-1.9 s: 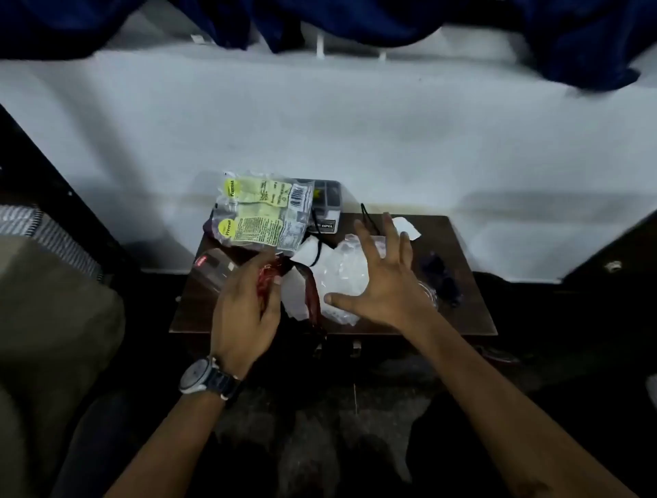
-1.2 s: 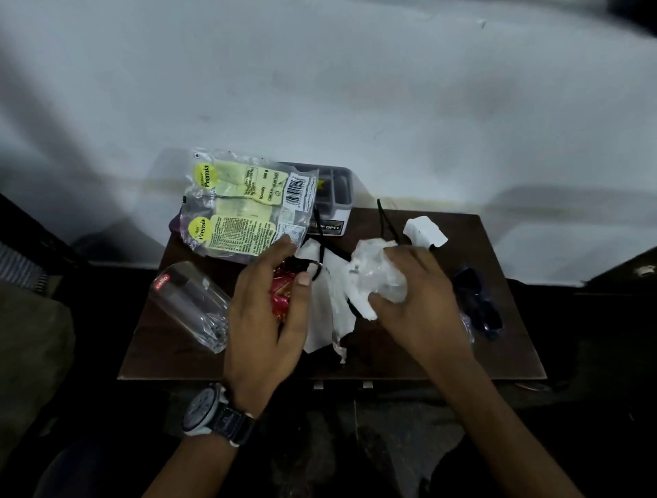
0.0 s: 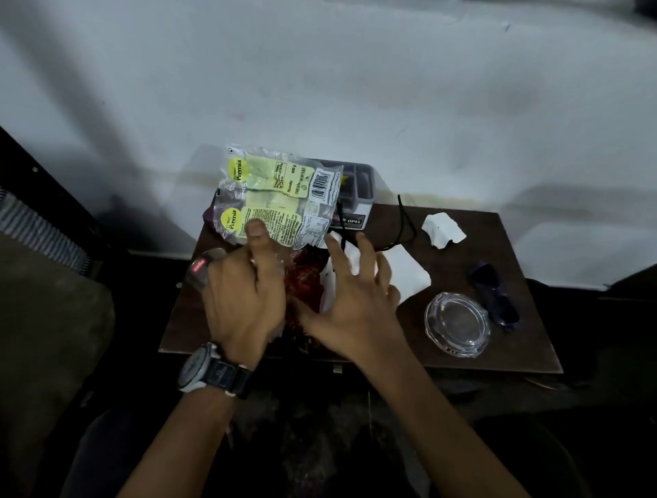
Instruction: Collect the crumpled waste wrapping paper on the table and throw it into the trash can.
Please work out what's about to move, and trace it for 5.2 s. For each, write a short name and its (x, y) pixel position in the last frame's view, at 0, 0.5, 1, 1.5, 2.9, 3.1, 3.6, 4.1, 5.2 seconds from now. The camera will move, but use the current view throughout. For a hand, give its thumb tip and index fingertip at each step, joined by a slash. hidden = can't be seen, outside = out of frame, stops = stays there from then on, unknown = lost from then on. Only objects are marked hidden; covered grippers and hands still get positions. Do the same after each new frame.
crumpled translucent white plastic wrapper: (275, 327) (259, 293) (276, 274) (280, 267) (233, 252) (236, 252) (237, 250) (281, 245) (328, 255)
red foil wrapper: (303, 287) (292, 307) (323, 269) (317, 235) (256, 255) (262, 254) (265, 254) (295, 260) hidden
clear packet with yellow-green labels: (275, 199) (275, 199) (275, 199) (275, 199) (275, 199) (276, 196) (303, 187) (347, 263) (370, 274)
left hand: (250, 219)/(277, 276) (224, 218)/(247, 279) (285, 220)/(293, 216) (321, 260)/(275, 188) (269, 220)/(238, 209) (273, 222)/(242, 210) (275, 224)/(245, 213) (311, 223)/(266, 195) (347, 220)/(362, 226)
right hand: (286, 305)/(329, 233) (301, 292)/(288, 275) (340, 234)/(317, 227) (334, 224)/(329, 205) (301, 204)/(339, 224) (272, 194)/(330, 226) (311, 206)/(328, 196) (358, 284)/(340, 232) (371, 263)/(353, 257)

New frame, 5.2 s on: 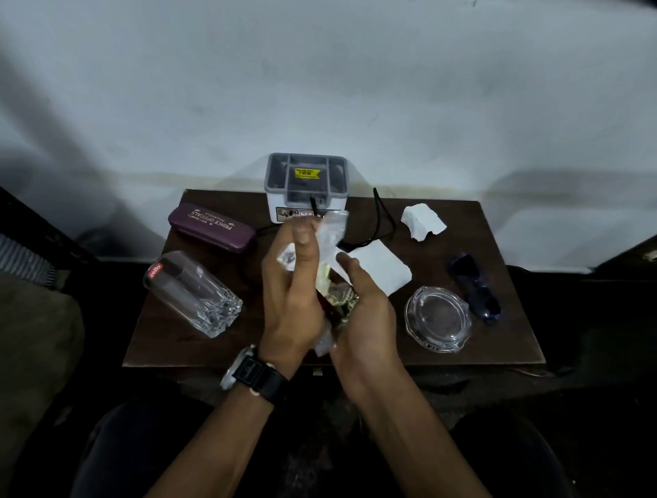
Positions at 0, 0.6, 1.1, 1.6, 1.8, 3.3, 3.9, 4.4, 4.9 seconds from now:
crumpled translucent white plastic wrapper: (288, 259) (322, 256) (295, 252) (304, 250) (312, 245) hidden (532, 316) (522, 323) (522, 323)
red foil wrapper: hidden (326, 280) (325, 301) (320, 280) (322, 265) hidden hidden hidden hidden
clear packet with yellow-green labels: (332, 277) (355, 247) (336, 282) (339, 274) (330, 253) hidden hidden hidden (575, 331)
small white paper scrap: (423, 221) (423, 221) (411, 219) (385, 217) hidden hidden hidden hidden hidden
left hand: (304, 220)/(327, 225) (344, 257)/(302, 198) (303, 222)/(307, 227) (274, 215)/(307, 219) (285, 216)/(302, 221) unknown
right hand: (342, 262)/(323, 257) (382, 229)/(380, 207) (402, 230)/(413, 215) (406, 238)/(382, 199) (329, 277)/(323, 234) unknown

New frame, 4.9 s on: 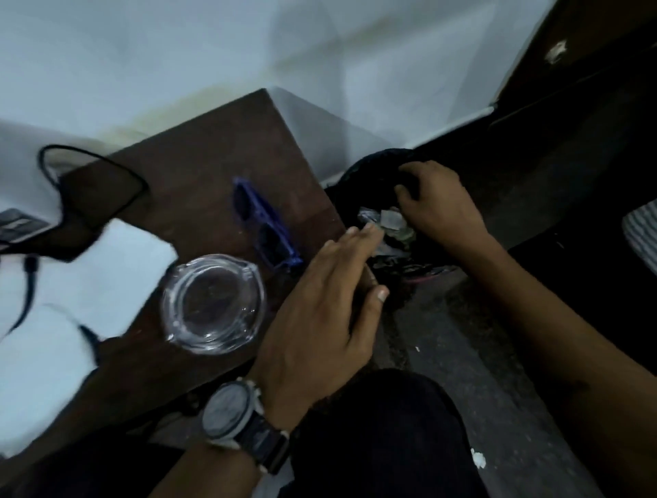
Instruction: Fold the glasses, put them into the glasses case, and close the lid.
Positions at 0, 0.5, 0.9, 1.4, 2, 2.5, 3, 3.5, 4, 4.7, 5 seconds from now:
left hand: (379, 284)/(376, 228) (184, 281)/(145, 198) outside outside outside outside outside outside outside outside outside
right hand: (402, 186)/(405, 167) (238, 184)/(239, 157) outside outside outside outside outside outside outside outside outside

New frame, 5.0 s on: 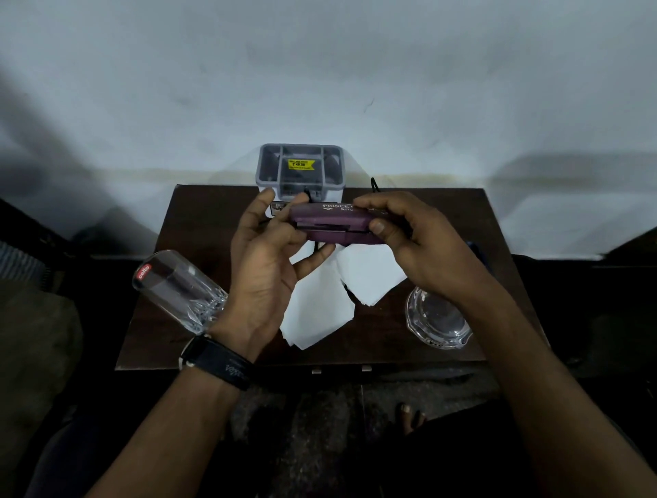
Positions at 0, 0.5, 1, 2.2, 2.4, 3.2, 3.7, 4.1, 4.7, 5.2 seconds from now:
purple glasses case: (337, 223) (358, 235) (342, 236) (341, 236) (333, 224) (330, 216) (347, 218) (345, 221) (326, 230) (246, 207)
blue sunglasses: (476, 254) hidden hidden (381, 199) (339, 237) (338, 237) hidden hidden hidden hidden
left hand: (300, 239)/(285, 199) (309, 270)/(299, 205) (306, 241)/(295, 211) (299, 217)/(297, 213) (288, 216)/(298, 212) (274, 218)/(293, 207) (306, 220)/(277, 207) (306, 225)/(266, 208) (296, 224)/(263, 205) (235, 228)/(205, 187)
right hand: (375, 226)/(357, 204) (393, 193)/(378, 200) (421, 224)/(438, 207) (392, 222)/(385, 192) (354, 250)/(336, 217) (407, 173)/(369, 188) (383, 214)/(391, 188) (381, 220)/(388, 192) (338, 260)/(333, 204) (259, 233)/(249, 181)

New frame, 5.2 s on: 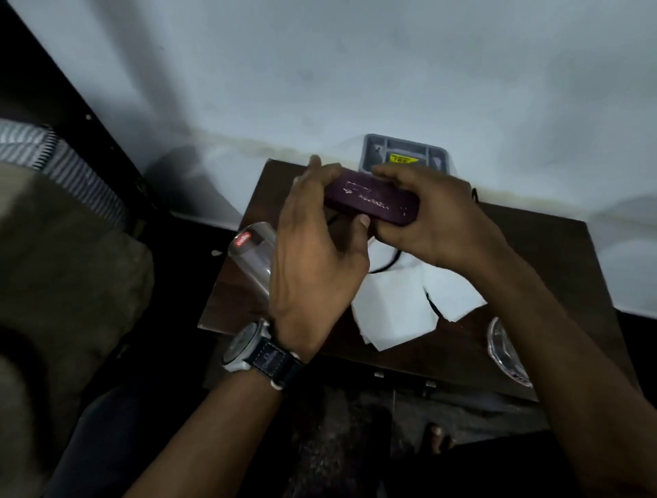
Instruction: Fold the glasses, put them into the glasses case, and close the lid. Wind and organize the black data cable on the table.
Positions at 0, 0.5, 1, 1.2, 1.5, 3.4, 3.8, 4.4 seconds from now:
purple glasses case: (372, 197) (290, 172) (294, 177) (312, 177) stops
black data cable: (390, 262) (390, 262) (390, 262) (390, 262) (390, 262) (496, 191) (571, 147) outside
left hand: (359, 216)/(340, 169) (252, 193)/(228, 167) (260, 192)/(245, 174) (266, 192)/(255, 177) (278, 193)/(271, 178) (388, 231)/(378, 183) (371, 214)/(371, 187) outside/(576, 116)
right hand: (371, 225)/(370, 170) (304, 191)/(297, 148) (308, 190)/(303, 138) (379, 117)/(387, 90) (500, 187)/(515, 172) (540, 163)/(549, 153) unknown

